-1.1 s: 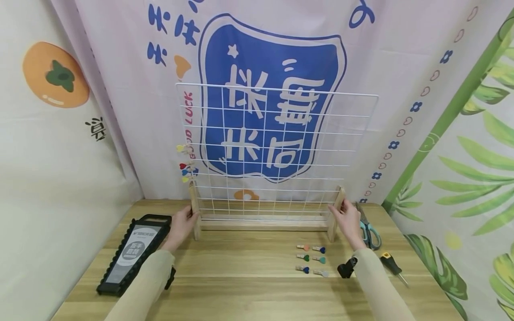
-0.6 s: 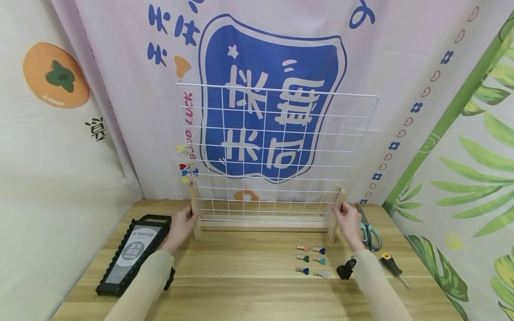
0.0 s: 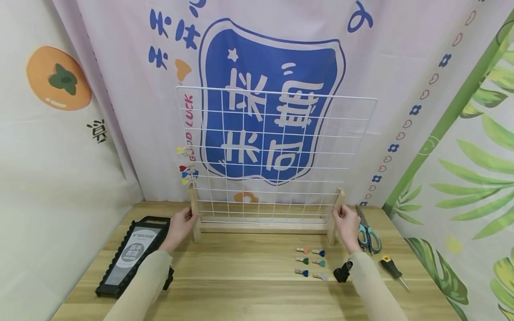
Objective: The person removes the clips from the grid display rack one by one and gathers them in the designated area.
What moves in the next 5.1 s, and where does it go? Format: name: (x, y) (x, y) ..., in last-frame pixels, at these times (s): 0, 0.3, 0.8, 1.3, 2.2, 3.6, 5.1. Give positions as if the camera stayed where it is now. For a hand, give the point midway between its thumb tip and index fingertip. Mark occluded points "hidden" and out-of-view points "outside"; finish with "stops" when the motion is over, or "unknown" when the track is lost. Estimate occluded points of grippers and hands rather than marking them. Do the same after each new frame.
yellow heart clip: (181, 151) (181, 151) (181, 151) (183, 150) (173, 147) (234, 246) (234, 252)
left hand: (190, 210) (186, 205) (159, 168) (172, 150) (163, 147) (223, 244) (193, 204)

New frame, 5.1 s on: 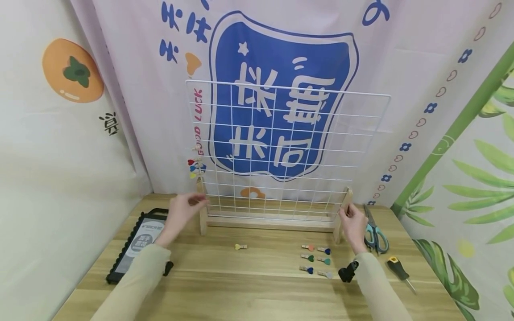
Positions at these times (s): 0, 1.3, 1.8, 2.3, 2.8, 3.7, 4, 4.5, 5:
white heart clip: (192, 152) (191, 150) (188, 150) (180, 160) (209, 205) (228, 243) stops
left hand: (200, 199) (182, 150) (177, 149) (170, 162) (197, 206) (217, 243) (217, 245) (216, 247) (212, 240)

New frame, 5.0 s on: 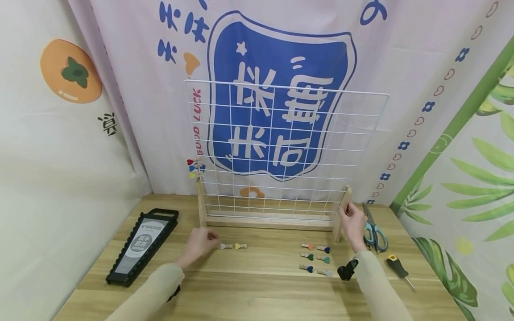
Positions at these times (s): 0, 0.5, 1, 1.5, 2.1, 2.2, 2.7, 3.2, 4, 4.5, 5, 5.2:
red heart clip: (192, 162) (192, 162) (192, 162) (192, 161) (186, 160) (183, 162) (194, 184) (229, 238) (241, 259) stops
left hand: (212, 240) (195, 201) (179, 168) (183, 161) (176, 160) (174, 163) (184, 187) (219, 238) (232, 258) (231, 257) (206, 203) (190, 181)

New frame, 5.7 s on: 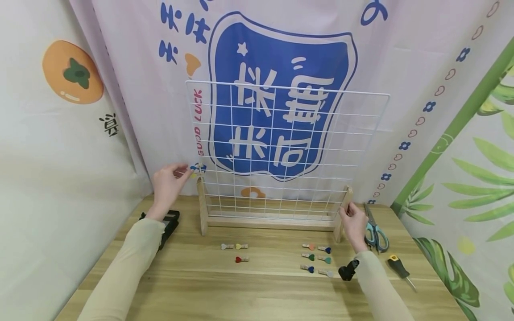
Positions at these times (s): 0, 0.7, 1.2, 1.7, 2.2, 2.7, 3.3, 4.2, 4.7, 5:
blue heart clip: (194, 168) (193, 166) (190, 179) (214, 229) (225, 255) stops
left hand: (184, 168) (182, 167) (179, 182) (202, 230) (214, 254) (215, 258) (205, 224) (186, 175) stops

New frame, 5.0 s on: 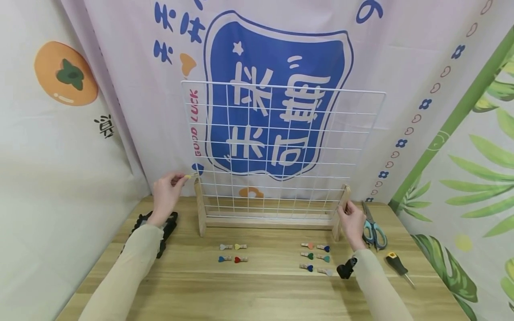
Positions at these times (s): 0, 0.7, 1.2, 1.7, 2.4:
yellow heart clip: (190, 177) (208, 217) (234, 263) (240, 272) (241, 272)
left hand: (180, 177) (196, 219) (223, 262) (230, 270) (229, 272)

